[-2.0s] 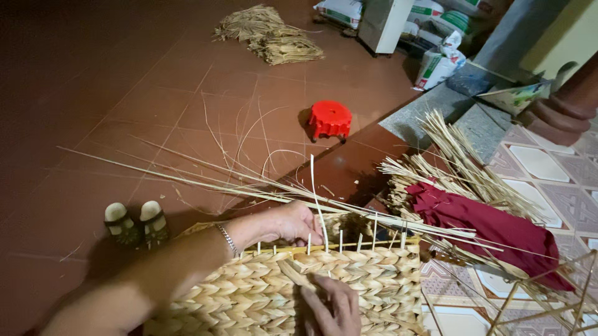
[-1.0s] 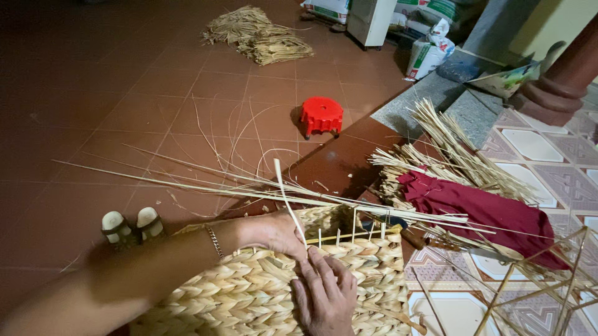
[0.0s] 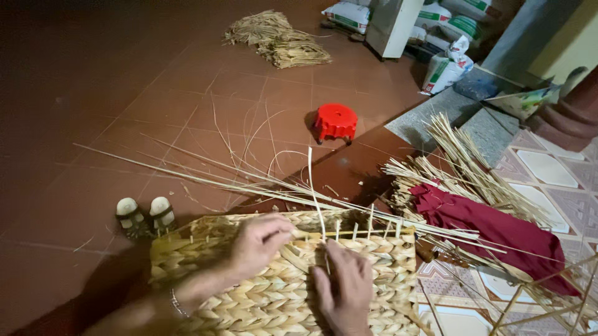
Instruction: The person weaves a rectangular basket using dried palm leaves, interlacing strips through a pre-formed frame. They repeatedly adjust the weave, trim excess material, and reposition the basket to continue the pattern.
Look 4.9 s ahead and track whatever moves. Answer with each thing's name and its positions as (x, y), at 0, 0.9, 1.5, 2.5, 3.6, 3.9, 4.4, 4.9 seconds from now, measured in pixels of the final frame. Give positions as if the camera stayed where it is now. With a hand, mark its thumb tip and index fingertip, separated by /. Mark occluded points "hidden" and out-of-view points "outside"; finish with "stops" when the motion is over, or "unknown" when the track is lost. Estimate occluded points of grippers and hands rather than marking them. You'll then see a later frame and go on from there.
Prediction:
woven rectangular basket: (282, 275) (273, 281) (267, 285) (265, 310) (267, 308) (265, 306) (265, 305) (264, 312)
left hand: (291, 236)/(295, 236) (212, 234)/(207, 231) (205, 245)/(199, 243) (194, 254)/(189, 225) (316, 257)/(310, 259) (314, 249)/(305, 253) (312, 238)/(307, 242) (305, 241)/(304, 238)
right hand: (317, 264)/(331, 242) (333, 263)/(317, 237) outside/(364, 328) (412, 307)/(415, 308) (351, 327)/(367, 321) (365, 312)/(382, 311) (371, 313)/(379, 305) (390, 326)/(397, 319)

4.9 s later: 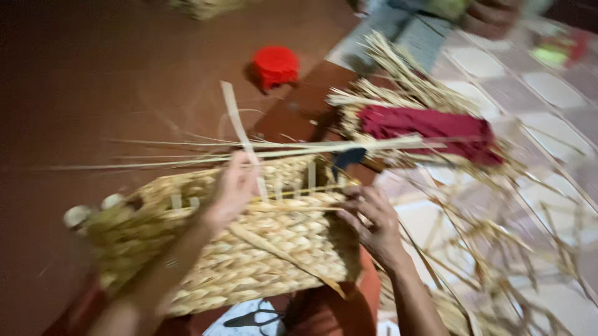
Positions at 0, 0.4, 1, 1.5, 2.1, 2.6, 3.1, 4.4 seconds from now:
woven rectangular basket: (234, 238) (248, 237) (250, 233) (231, 237) (234, 228) (225, 227) (233, 228) (233, 227)
dried palm leaf strip: hidden hidden hidden (418, 239) (306, 205) (308, 213) (331, 200) (343, 232)
left hand: (255, 170)/(255, 168) (204, 225)/(198, 208) (205, 240)/(208, 225) (224, 234)/(229, 222) (239, 219)/(245, 208) (226, 220)/(229, 207) (234, 203)/(249, 187) (236, 201)/(242, 204)
right hand: (342, 211)/(346, 204) (430, 263)/(432, 260) (387, 269)/(391, 269) (407, 222)/(402, 218) (269, 201)/(268, 196) (245, 200)/(248, 196) (285, 211)/(269, 194) (267, 194)/(286, 200)

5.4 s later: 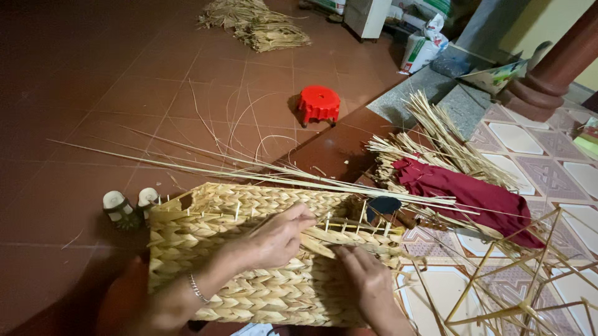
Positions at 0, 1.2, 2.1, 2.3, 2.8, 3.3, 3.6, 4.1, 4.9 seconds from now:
woven rectangular basket: (273, 257) (269, 259) (269, 255) (269, 257) (266, 257) (266, 259) (267, 260) (265, 259) (257, 264)
dried palm leaf strip: (360, 245) (333, 241) hidden hidden hidden hidden hidden hidden hidden
left hand: (293, 234)/(315, 224) (304, 246)/(325, 222) (301, 233)/(301, 236) (308, 230)/(303, 236) (308, 222)/(307, 212) (311, 226)/(320, 223) (311, 254)/(327, 236) (320, 236)/(322, 238) (306, 236)/(306, 224)
right hand: (348, 264)/(338, 244) (350, 243)/(351, 242) (319, 237)/(334, 243) (320, 245)/(331, 249) (356, 250)/(365, 246) (360, 272)/(357, 252) (347, 250)/(352, 241) (340, 237)/(363, 239) (393, 289)/(397, 291)

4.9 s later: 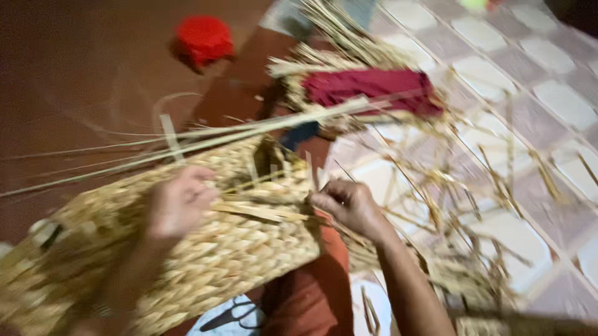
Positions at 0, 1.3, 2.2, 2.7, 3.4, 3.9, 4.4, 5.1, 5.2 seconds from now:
woven rectangular basket: (173, 243) (198, 227) (186, 234) (187, 235) (190, 231) (187, 229) (186, 232) (212, 226) (215, 226)
dried palm leaf strip: hidden (401, 221) (328, 168) (335, 166) hidden hidden hidden hidden hidden
left hand: (215, 191)/(211, 179) (226, 192)/(227, 193) (229, 200)/(224, 202) (225, 173)/(236, 157) (259, 197)/(250, 192) (241, 190)/(243, 189) (239, 171)/(243, 173) (233, 192)/(230, 183) (232, 193)/(229, 184)
right hand: (317, 199)/(322, 199) (353, 191)/(353, 188) (247, 181)/(259, 179) (271, 196)/(268, 179) (273, 172)/(267, 164) (259, 172)/(279, 169) (291, 180)/(300, 178) (352, 222)/(354, 217) (348, 228)/(352, 222)

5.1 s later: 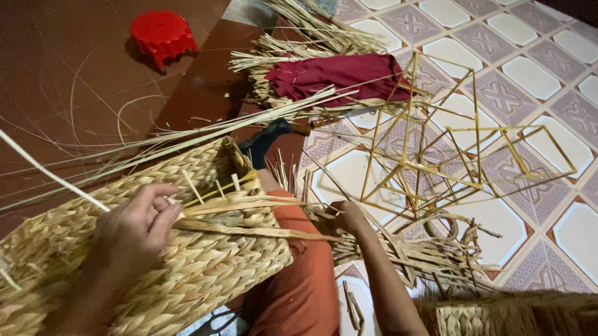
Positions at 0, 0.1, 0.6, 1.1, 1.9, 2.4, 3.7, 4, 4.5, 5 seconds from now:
woven rectangular basket: (154, 247) (159, 246) (149, 245) (133, 250) (119, 260) (118, 259) (119, 258) (122, 254) (123, 254) (128, 256)
dried palm leaf strip: (383, 243) (380, 244) (373, 217) (354, 201) (313, 186) (314, 149) (277, 179) (308, 174) hidden hidden
left hand: (176, 207)/(174, 197) (176, 209)/(173, 198) (187, 208)/(185, 205) (193, 207)/(191, 208) (196, 204)/(195, 207) (192, 202)/(196, 199) (220, 195)/(215, 188) (213, 192)/(211, 196) (205, 176)/(209, 178) (206, 177)/(206, 172)
right hand: (327, 219)/(329, 214) (324, 226)/(328, 218) (331, 182)/(329, 183) (295, 165)/(296, 167) (220, 197)/(225, 189) (205, 188)/(219, 189) (230, 175)/(227, 172) (231, 176)/(241, 167) (236, 184)/(249, 181) (262, 181)/(271, 180)

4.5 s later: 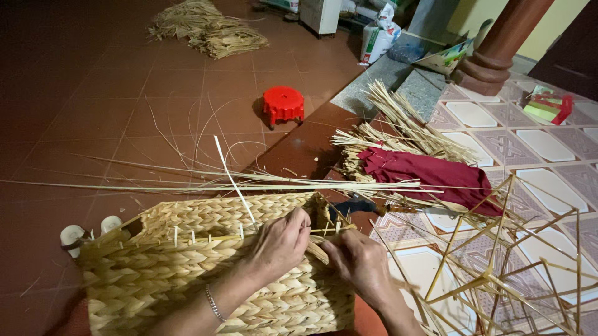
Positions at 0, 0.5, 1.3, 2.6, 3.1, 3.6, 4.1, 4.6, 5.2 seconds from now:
left hand: (299, 227)/(302, 230) (299, 228)/(299, 224) (304, 252)/(318, 243) (309, 225)/(317, 213) (322, 229)/(330, 231) (329, 262)/(335, 245) (331, 236)/(329, 235) (329, 234)/(325, 236) (333, 227)/(329, 233)
right hand: (327, 244)/(338, 246) (346, 250)/(354, 253) (341, 255)/(343, 241) (339, 241)/(361, 243) (347, 261)/(356, 256) (344, 240)/(345, 234) (345, 235)/(352, 239) (348, 243)/(356, 250) (357, 272)/(369, 252)

